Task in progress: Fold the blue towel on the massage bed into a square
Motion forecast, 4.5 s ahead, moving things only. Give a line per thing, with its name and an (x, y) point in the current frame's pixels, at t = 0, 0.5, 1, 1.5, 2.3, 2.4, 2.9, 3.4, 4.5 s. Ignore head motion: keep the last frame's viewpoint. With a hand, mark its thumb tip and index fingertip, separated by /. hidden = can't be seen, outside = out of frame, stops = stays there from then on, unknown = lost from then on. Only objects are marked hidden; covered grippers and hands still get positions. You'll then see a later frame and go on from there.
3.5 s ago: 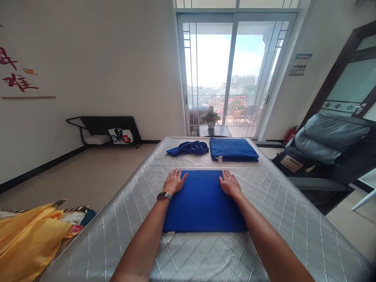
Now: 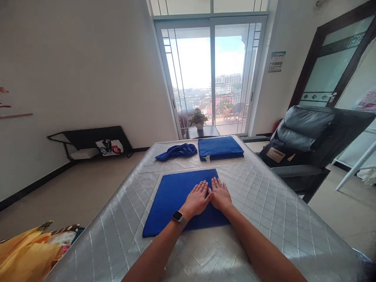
left hand: (201, 192)/(197, 182) (191, 192)/(185, 184) (174, 195)/(167, 186) (173, 194)/(165, 187) (193, 204)/(191, 193) (179, 208)/(178, 197) (167, 212)/(162, 200) (180, 211)/(176, 198) (168, 223)/(160, 208)
right hand: (209, 189)/(212, 179) (209, 188)/(212, 180) (209, 188)/(213, 178) (211, 198)/(215, 187) (212, 198)/(215, 186) (212, 198)/(215, 186) (212, 199)/(216, 188) (211, 209)/(215, 195) (212, 210)/(212, 196)

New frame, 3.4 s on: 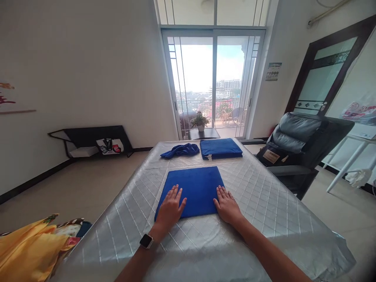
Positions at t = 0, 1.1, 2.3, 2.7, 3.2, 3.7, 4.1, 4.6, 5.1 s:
left hand: (188, 199)/(184, 188) (177, 210)/(168, 198) (233, 217)/(232, 202) (229, 209)/(229, 196) (212, 195)/(211, 186) (200, 201)/(199, 189) (172, 206)/(172, 195) (173, 205)/(172, 193) (175, 196)/(172, 187)
right hand: (214, 199)/(217, 188) (215, 199)/(215, 188) (197, 239)/(199, 235) (203, 232)/(201, 227) (214, 194)/(215, 184) (214, 194)/(216, 184) (213, 195)/(216, 185) (210, 182)/(213, 175) (210, 181)/(213, 174)

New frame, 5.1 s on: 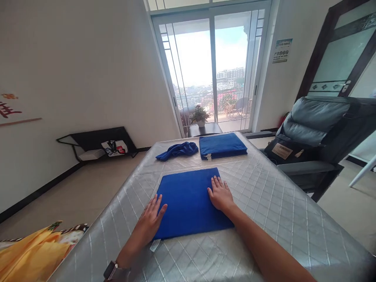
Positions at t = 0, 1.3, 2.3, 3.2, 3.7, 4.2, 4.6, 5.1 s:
left hand: (166, 207)/(164, 195) (174, 186)/(170, 179) (175, 185)/(170, 179) (141, 186)/(137, 184) (210, 176)/(208, 171) (179, 178)/(174, 173) (175, 178)/(170, 174) (175, 179)/(169, 174)
right hand: (208, 187)/(212, 178) (210, 188)/(213, 178) (207, 176)/(210, 168) (208, 176)/(210, 168) (210, 177)/(210, 169) (207, 176)/(210, 169) (207, 176)/(210, 169) (206, 180)/(210, 171)

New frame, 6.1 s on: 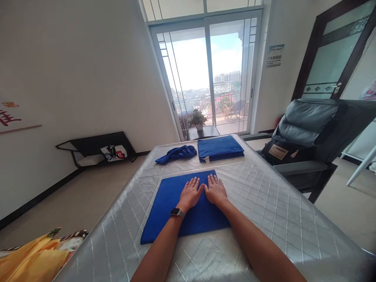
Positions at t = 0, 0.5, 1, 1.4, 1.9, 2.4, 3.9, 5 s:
left hand: (202, 187)/(200, 180) (175, 192)/(169, 184) (175, 193)/(171, 185) (167, 192)/(161, 185) (212, 196)/(213, 186) (169, 209)/(164, 197) (179, 228)/(174, 211) (169, 231)/(159, 215)
right hand: (206, 185)/(208, 176) (205, 185)/(209, 176) (206, 193)/(211, 183) (206, 194)/(211, 184) (209, 198)/(210, 185) (208, 194)/(211, 184) (211, 211)/(213, 197) (208, 195)/(212, 184)

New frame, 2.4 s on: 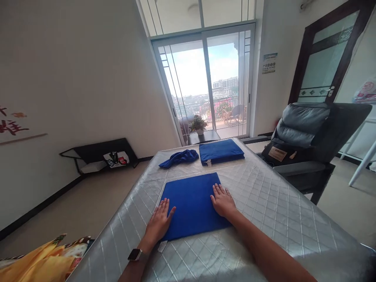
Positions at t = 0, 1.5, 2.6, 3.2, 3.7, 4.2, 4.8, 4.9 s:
left hand: (173, 211)/(169, 200) (185, 229)/(179, 213) (174, 232)/(164, 217) (210, 201)/(206, 191) (173, 203)/(167, 195) (174, 203)/(167, 195) (208, 196)/(205, 185) (216, 191)/(213, 181)
right hand: (211, 196)/(213, 186) (214, 212)/(216, 198) (211, 196)/(215, 186) (212, 196)/(215, 187) (211, 197)/(215, 186) (208, 186)/(212, 178) (210, 187)/(212, 178) (211, 189)/(212, 179)

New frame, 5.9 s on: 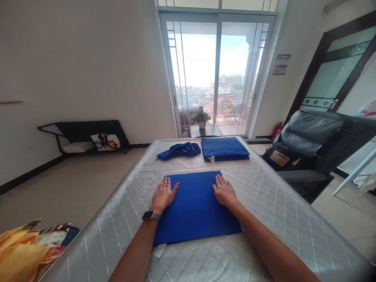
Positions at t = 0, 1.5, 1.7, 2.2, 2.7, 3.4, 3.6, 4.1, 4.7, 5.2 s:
left hand: (179, 184)/(169, 178) (213, 180)/(212, 173) (189, 181)/(186, 175) (178, 181)/(172, 175) (178, 181)/(171, 175) (184, 176)/(178, 171) (212, 180)/(209, 173) (190, 187)/(186, 179) (179, 188)/(172, 180) (178, 187)/(173, 180)

